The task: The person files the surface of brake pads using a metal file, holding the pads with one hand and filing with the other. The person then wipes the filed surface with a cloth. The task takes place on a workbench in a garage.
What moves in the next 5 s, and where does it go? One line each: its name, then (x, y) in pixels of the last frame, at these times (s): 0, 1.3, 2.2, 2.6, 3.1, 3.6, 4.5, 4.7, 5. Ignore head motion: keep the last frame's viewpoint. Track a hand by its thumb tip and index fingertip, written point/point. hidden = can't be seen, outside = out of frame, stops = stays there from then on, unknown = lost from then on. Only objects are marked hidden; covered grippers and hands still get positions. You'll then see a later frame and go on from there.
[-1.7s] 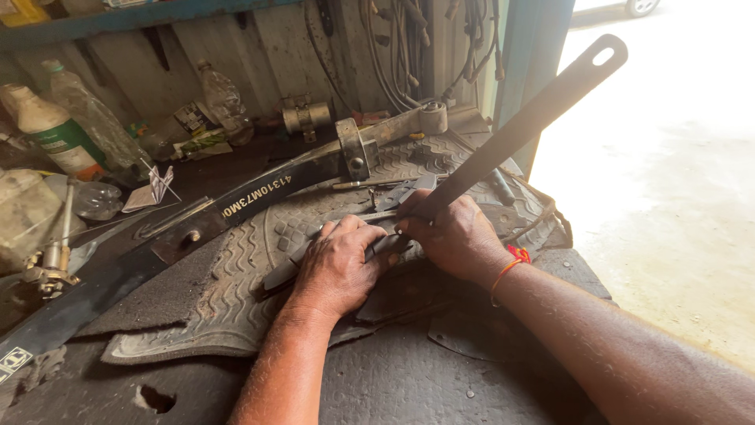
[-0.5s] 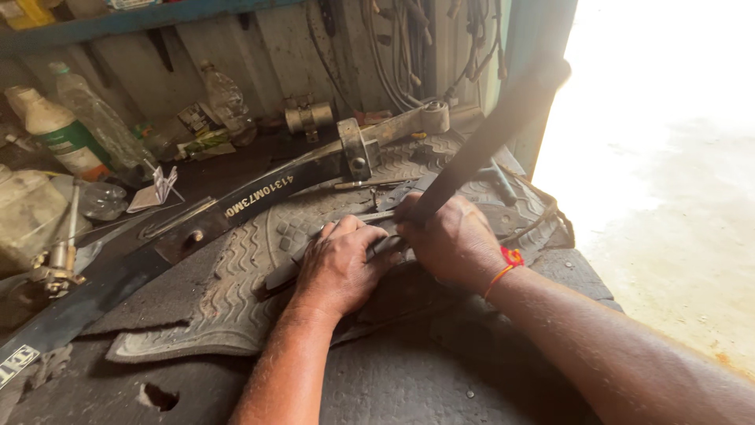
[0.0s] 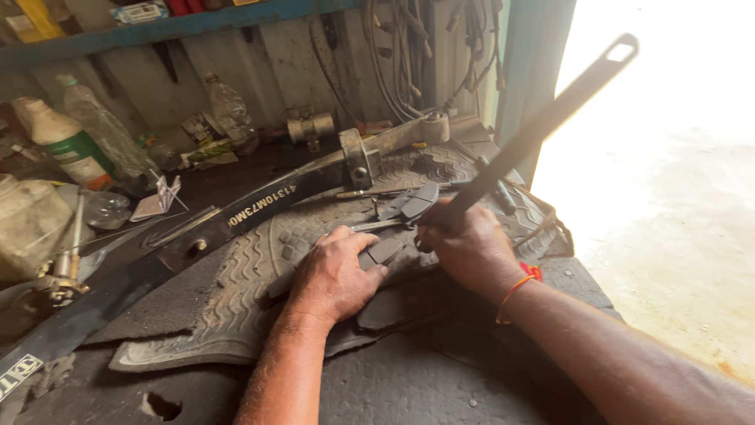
long flat metal file blade: (523, 144) (548, 154) (544, 164) (544, 163) (539, 170) (540, 169) (534, 153) (534, 149) (522, 149)
left hand: (383, 270)/(376, 238) (389, 251)/(386, 238) (392, 255)/(388, 244) (390, 252)/(387, 240) (392, 252)/(388, 241) (389, 251)/(387, 239) (398, 256)/(391, 237) (400, 257)/(393, 238) (399, 245)/(392, 232)
right hand: (425, 230)/(424, 229) (420, 214)/(418, 210) (414, 221)/(412, 212) (409, 219)/(409, 210) (404, 226)/(403, 219) (407, 226)/(405, 217) (409, 217)/(422, 214) (420, 213)/(424, 219) (418, 224)/(417, 226)

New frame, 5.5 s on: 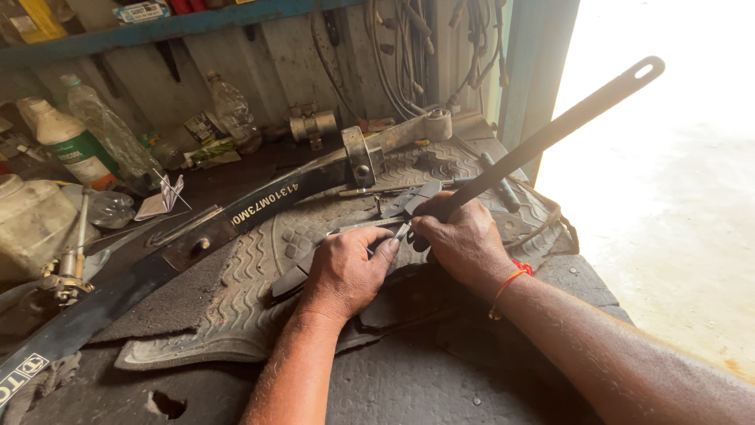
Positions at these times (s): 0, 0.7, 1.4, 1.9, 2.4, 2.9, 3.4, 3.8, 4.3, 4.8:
long flat metal file blade: (528, 151) (509, 156) (521, 160) (509, 161) (506, 163) (512, 161) (539, 170) (554, 183) (546, 193) (556, 201)
dark grey brake pad: (389, 240) (392, 257) (392, 257) (392, 257) (392, 257) (392, 257) (388, 244) stops
left hand: (398, 242)/(390, 232) (415, 305)/(402, 290) (411, 317)/(398, 301) (415, 307)/(402, 289) (423, 312)/(409, 290) (424, 341)/(404, 304) (399, 267)/(391, 230) (394, 258)/(386, 236) (396, 259)/(391, 243) (394, 262)/(392, 243)
right hand: (419, 221)/(420, 223) (413, 224)/(419, 222) (415, 216)/(426, 211) (411, 231)/(416, 229) (405, 229)/(410, 226) (412, 223)/(419, 221) (428, 215)/(424, 214) (429, 209)/(425, 205) (427, 215)/(423, 218) (420, 233)/(413, 235)

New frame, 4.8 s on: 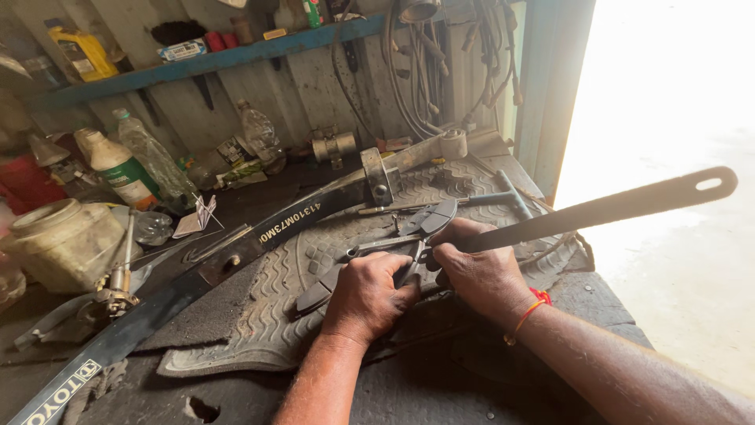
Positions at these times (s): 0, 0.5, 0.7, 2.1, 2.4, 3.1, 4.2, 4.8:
long flat metal file blade: (573, 218) (563, 187) (568, 192) (539, 183) (531, 179) (518, 171) (569, 182) (538, 176)
dark grey brake pad: (409, 266) (410, 268) (410, 274) (408, 274) (407, 274) (402, 267) (406, 259) (392, 257)
left hand: (416, 277)/(414, 259) (417, 284)/(414, 259) (414, 291)/(411, 266) (413, 295)/(408, 260) (413, 285)/(410, 259) (413, 275)/(408, 252) (405, 272)/(403, 254) (406, 271)/(402, 255)
right hand: (441, 249)/(434, 251) (440, 240)/(435, 245) (446, 241)/(440, 247) (430, 249)/(426, 253) (426, 249)/(424, 253) (426, 244)/(432, 253) (438, 223)/(438, 221) (437, 238)/(441, 229)

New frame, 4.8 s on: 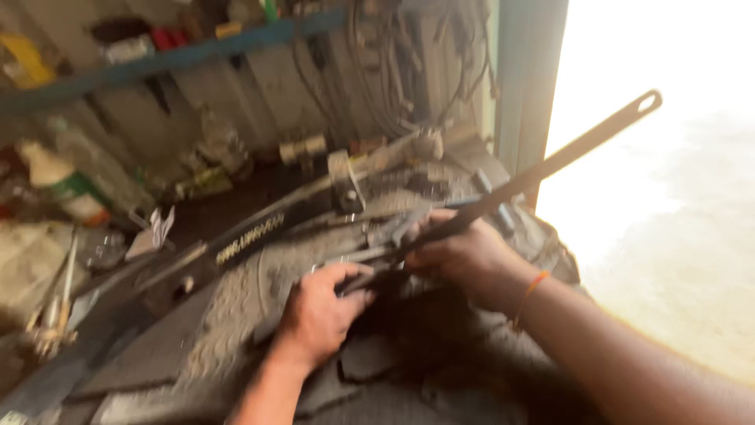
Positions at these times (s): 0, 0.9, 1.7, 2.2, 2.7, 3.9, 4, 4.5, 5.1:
long flat metal file blade: (517, 187) (520, 194) (504, 197) (493, 201) (553, 177) (449, 135) (453, 140) (539, 164) (537, 165)
dark grey brake pad: (363, 280) (371, 293) (373, 293) (370, 293) (390, 279) (389, 285) stops
left hand: (378, 296)/(375, 277) (386, 308)/(384, 284) (389, 306)/(385, 284) (388, 305)/(383, 287) (382, 302)/(376, 281) (382, 300)/(373, 278) (383, 300)/(375, 278) (387, 303)/(378, 282) (392, 307)/(374, 294)
right hand: (410, 259)/(414, 248) (408, 286)/(408, 277) (399, 296)/(393, 282) (382, 306)/(377, 292) (442, 266)/(436, 254) (449, 236)/(446, 225) (456, 236)/(454, 233) (429, 262)/(430, 253) (423, 258)/(424, 250)

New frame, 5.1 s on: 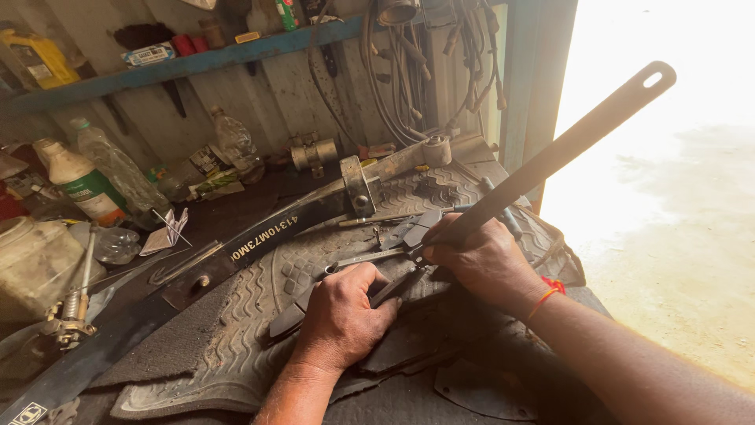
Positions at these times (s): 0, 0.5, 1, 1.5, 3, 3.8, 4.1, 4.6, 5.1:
long flat metal file blade: (539, 166) (543, 179) (546, 178) (545, 198) (542, 182) (557, 201) (535, 237) (557, 237) (554, 229)
dark grey brake pad: (396, 284) (392, 286) (394, 285) (390, 289) (395, 279) (393, 253) (408, 274) (421, 265) (422, 283)
left hand: (397, 301)/(380, 289) (398, 300)/(380, 292) (398, 300)/(382, 291) (400, 297)/(381, 291) (393, 292)/(386, 271) (400, 259)/(369, 224) (427, 293)/(383, 253) (425, 284)/(404, 247) (425, 309)/(408, 256)
right hand: (428, 254)/(429, 247) (417, 257)/(413, 250) (424, 254)/(423, 246) (410, 265)/(411, 258) (426, 250)/(427, 246) (428, 244)/(429, 241) (431, 267)/(434, 264) (453, 258)/(453, 257) (444, 245)/(445, 244)

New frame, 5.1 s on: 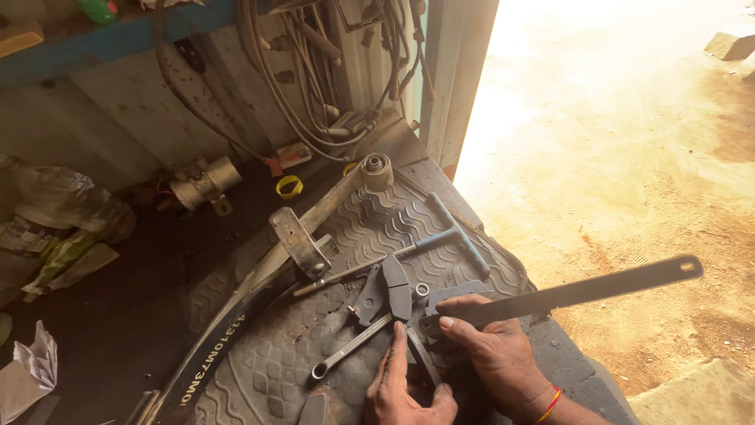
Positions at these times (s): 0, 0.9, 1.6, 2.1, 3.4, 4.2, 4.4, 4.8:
long flat metal file blade: (559, 296) (572, 299) (573, 296) (612, 336) (601, 380) (517, 390) (530, 382) (530, 383)
dark grey brake pad: (423, 357) (430, 354) (434, 356) (432, 354) (432, 353) (439, 356) stops
left hand: (438, 390)/(394, 322) (440, 397)/(413, 341) (446, 397)/(425, 337) stops
right hand: (445, 321)/(439, 311) (460, 319)/(455, 313) (452, 313)/(448, 304) (447, 340)/(445, 330) (467, 346)/(459, 331) (450, 353)/(441, 337) (446, 346)/(444, 330) (448, 344)/(444, 330)

